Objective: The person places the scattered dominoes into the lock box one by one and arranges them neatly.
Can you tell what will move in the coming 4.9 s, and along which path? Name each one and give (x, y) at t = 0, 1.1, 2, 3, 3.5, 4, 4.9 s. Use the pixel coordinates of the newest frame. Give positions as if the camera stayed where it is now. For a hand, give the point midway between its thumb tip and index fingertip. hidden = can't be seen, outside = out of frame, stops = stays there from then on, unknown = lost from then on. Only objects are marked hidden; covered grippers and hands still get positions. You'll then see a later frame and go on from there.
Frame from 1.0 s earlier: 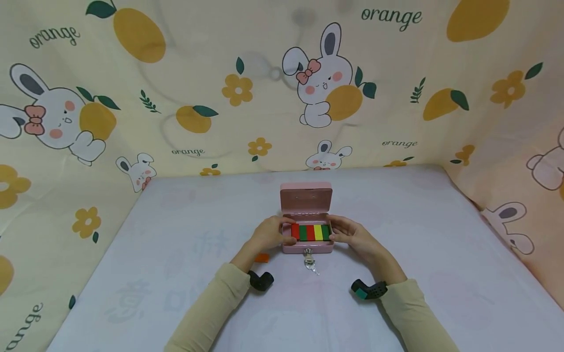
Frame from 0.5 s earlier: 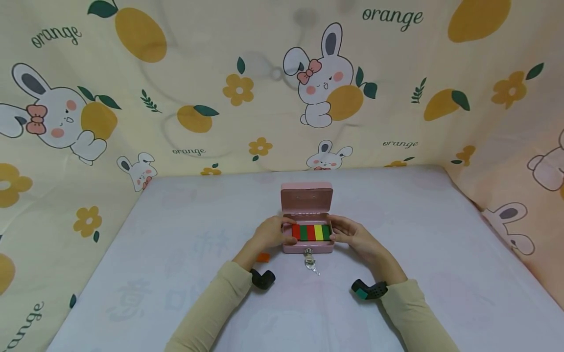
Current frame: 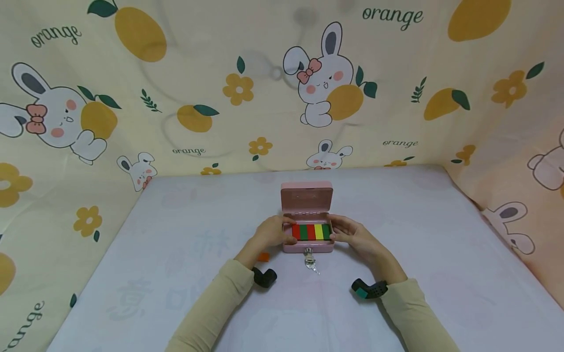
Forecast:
left hand: (302, 232) (303, 232) (299, 228) (288, 235) (281, 243) (272, 250) (260, 258)

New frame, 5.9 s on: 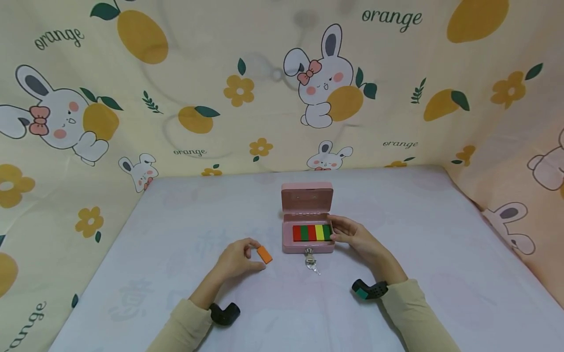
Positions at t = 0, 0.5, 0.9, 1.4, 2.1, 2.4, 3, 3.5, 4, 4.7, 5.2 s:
orange domino: (264, 254) (266, 254) (266, 254) (267, 250) (273, 241) (276, 237) (281, 233) (283, 231) (287, 230) stops
left hand: (268, 257) (272, 256) (271, 256) (272, 252) (278, 242) (280, 238) (285, 233) (289, 231) (293, 231) stops

